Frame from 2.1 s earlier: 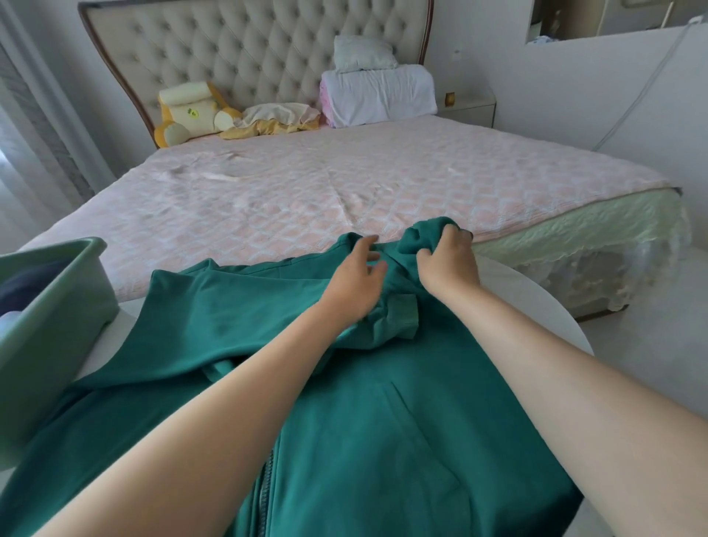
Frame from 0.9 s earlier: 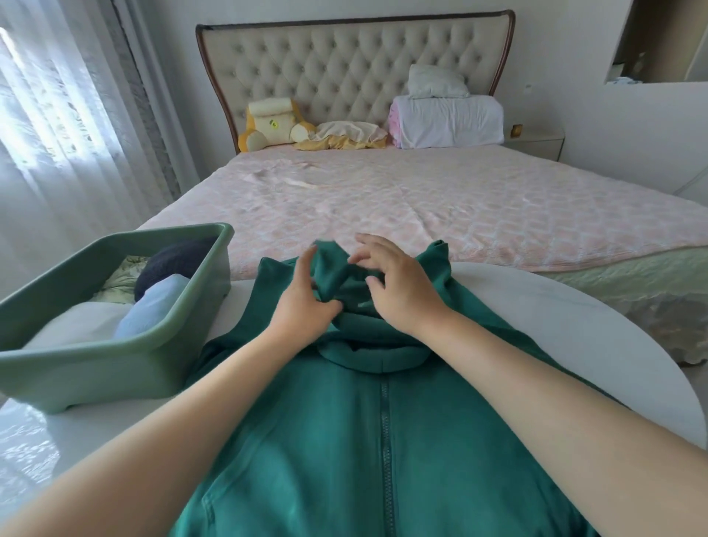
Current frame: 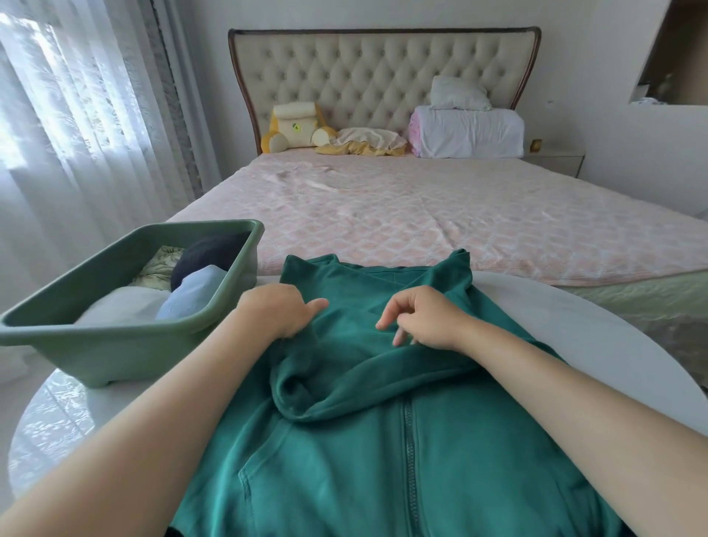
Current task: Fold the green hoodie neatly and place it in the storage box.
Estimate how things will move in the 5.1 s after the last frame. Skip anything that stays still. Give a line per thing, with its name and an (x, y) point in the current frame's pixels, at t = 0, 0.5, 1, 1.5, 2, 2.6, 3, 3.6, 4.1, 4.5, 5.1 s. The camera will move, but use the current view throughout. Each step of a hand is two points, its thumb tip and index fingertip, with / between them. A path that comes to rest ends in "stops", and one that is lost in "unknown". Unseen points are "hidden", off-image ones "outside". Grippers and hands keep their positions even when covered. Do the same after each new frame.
green zip-up hoodie: (387, 393) (386, 389) (392, 376) (392, 379) (401, 381) (432, 382) (437, 374) (430, 380) (398, 386) (394, 387) (400, 380)
left hand: (326, 298)/(290, 327) (302, 320)/(318, 326) (324, 257)/(333, 248) (288, 315)/(285, 304) (362, 293)/(378, 281) (462, 277)/(446, 280) (474, 241)/(466, 243) (462, 273)/(467, 253) (343, 313)/(341, 303) (311, 325)/(304, 338) (334, 313)/(331, 294)
right hand: (409, 321)/(384, 328) (417, 301)/(379, 284) (437, 265)/(447, 241) (388, 316)/(390, 291) (436, 359)/(430, 293) (498, 345)/(504, 330) (561, 330)/(562, 320) (523, 334)/(500, 324) (412, 321)/(393, 309) (394, 314)/(374, 289) (380, 313)/(384, 290)

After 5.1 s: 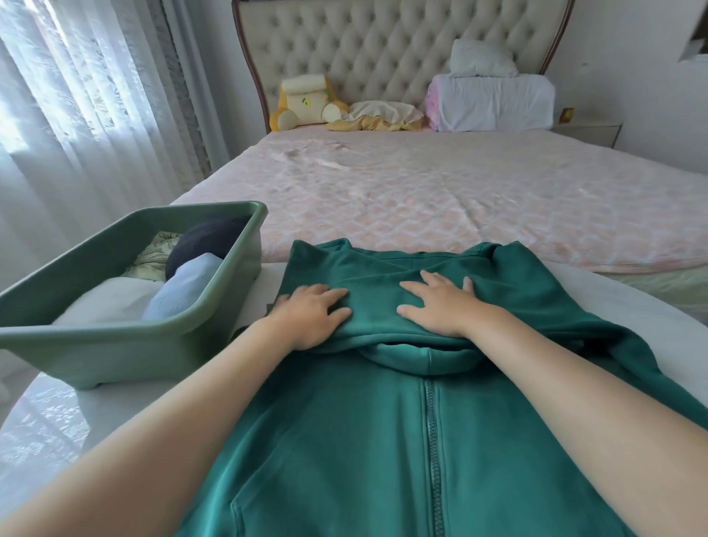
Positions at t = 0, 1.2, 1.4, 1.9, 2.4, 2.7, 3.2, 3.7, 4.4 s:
green zip-up hoodie: (420, 382) (426, 383) (442, 377) (464, 376) (466, 372) (460, 365) (406, 348) (406, 348) (423, 407)
left hand: (346, 306)/(342, 285) (342, 271)/(356, 256) (442, 273)/(444, 255) (383, 270)/(413, 274) (423, 266)/(403, 259) (384, 267)/(382, 238) (367, 245)/(375, 223) (366, 256)/(345, 237) (344, 326)/(335, 311)
right hand: (398, 307)/(402, 280) (379, 314)/(378, 275) (445, 231)/(437, 240) (467, 295)/(464, 257) (470, 299)/(460, 268) (448, 290)/(442, 262) (397, 269)/(392, 237) (372, 276)/(386, 253) (378, 370)/(387, 340)

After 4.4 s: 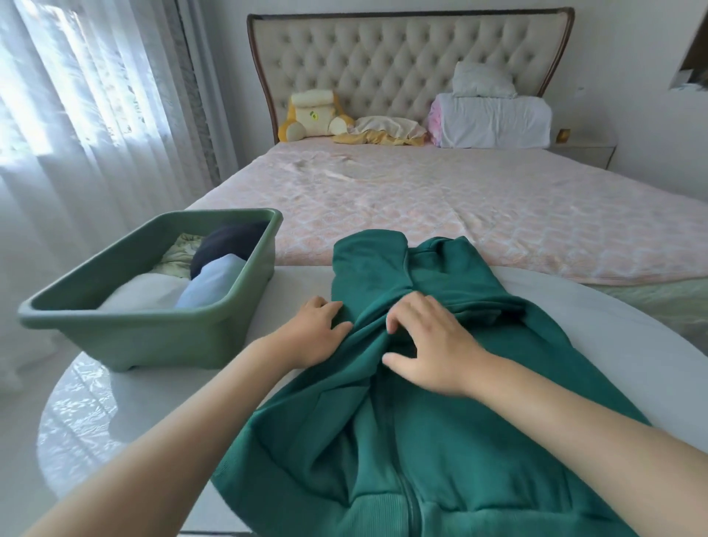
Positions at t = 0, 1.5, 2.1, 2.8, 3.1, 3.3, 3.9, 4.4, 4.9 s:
green zip-up hoodie: (420, 393) (451, 415) (445, 386) (437, 384) (436, 433) (438, 427) (445, 376) (444, 362) (428, 351)
left hand: (352, 321)/(343, 309) (403, 469)/(403, 381) (353, 468)/(314, 503) outside (358, 371)/(360, 358) (381, 345)/(386, 311) (439, 287)/(434, 265) (445, 302)/(430, 276) (385, 223)/(385, 229)
right hand: (383, 358)/(391, 334) (471, 409)/(459, 332) (353, 392)/(317, 388) (323, 406)/(316, 394) (380, 369)/(391, 315) (384, 373)/(391, 321) (472, 301)/(465, 307) (480, 306)/(502, 306) (424, 248)/(425, 244)

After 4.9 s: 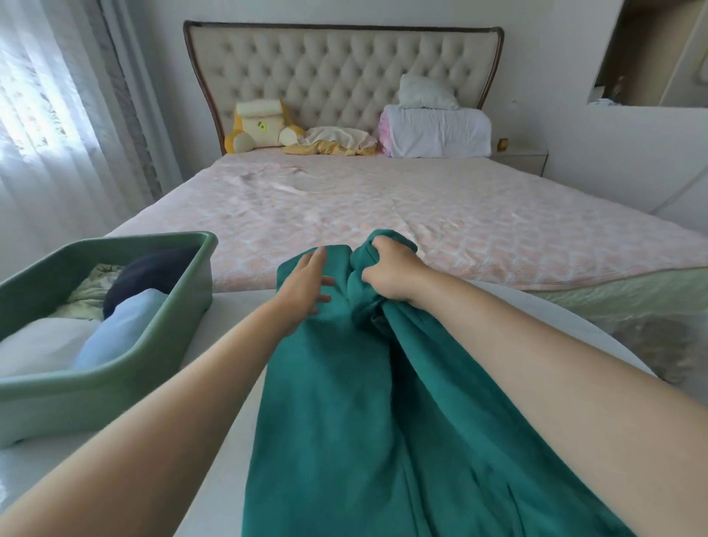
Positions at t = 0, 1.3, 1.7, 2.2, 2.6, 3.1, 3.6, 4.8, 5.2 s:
green zip-up hoodie: (376, 382) (341, 375) (332, 383) (335, 375) (332, 366) (331, 363) (336, 363) (337, 391) (342, 391)
left hand: (323, 247)/(325, 251) (293, 270)/(312, 259) (258, 309)/(253, 314) (298, 299)/(296, 270) (273, 279)/(274, 287) (252, 287)/(250, 268) (285, 293)/(283, 278) (284, 314)/(289, 287) (280, 309)/(277, 292)
right hand: (365, 271)/(367, 266) (349, 267)/(348, 242) (294, 304)/(286, 265) (306, 269)/(288, 245) (294, 239)/(294, 251) (274, 268)/(270, 271) (308, 271)/(298, 256) (328, 306)/(332, 279) (323, 317)/(326, 292)

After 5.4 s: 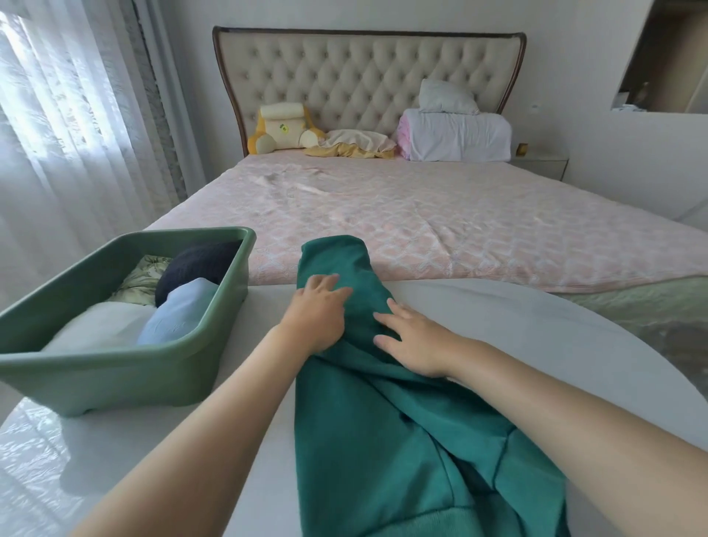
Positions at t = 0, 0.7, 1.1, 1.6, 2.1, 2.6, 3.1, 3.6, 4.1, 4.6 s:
green zip-up hoodie: (382, 393) (398, 438) (378, 420) (372, 418) (366, 426) (365, 403) (374, 404) (363, 389) (355, 388) (361, 370)
left hand: (339, 304)/(350, 287) (337, 388)/(363, 392) (328, 402)/(350, 401) (338, 488)/(390, 481) outside/(403, 514) (341, 518)/(366, 490) (332, 399)/(319, 413) (351, 420)/(357, 377) (332, 455)/(353, 412) (308, 432)/(291, 430)
right hand: (373, 337)/(372, 312) (422, 428)/(419, 432) (367, 467)/(351, 433) (392, 446)/(363, 418) (399, 494)/(371, 452) outside/(395, 502) (430, 387)/(425, 381) (388, 375)/(370, 356) (429, 493)/(377, 387) (453, 408)/(445, 403)

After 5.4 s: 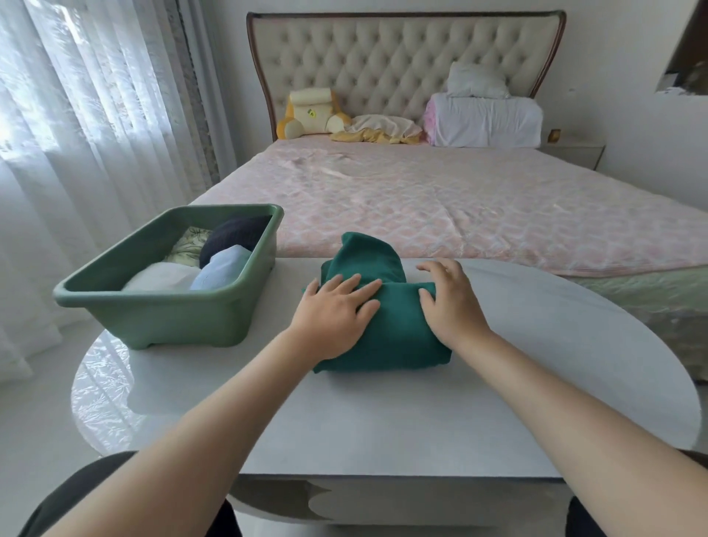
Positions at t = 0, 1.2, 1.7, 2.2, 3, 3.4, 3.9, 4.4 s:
green zip-up hoodie: (384, 312) (381, 310) (381, 296) (378, 301) (381, 307) (375, 313) (372, 311) (367, 303)
left hand: (373, 300)/(378, 280) (336, 318)/(346, 277) (357, 237)/(362, 227) (370, 252)/(372, 249) (365, 262)/(372, 255) (388, 265)/(395, 264) (375, 275)/(368, 257) (367, 275)/(345, 260)
right hand: (427, 291)/(419, 268) (435, 315)/(408, 277) (418, 254)/(416, 248) (379, 261)/(379, 247) (378, 262)/(387, 255) (379, 287)/(402, 274) (370, 290)/(382, 264) (362, 342)/(382, 267)

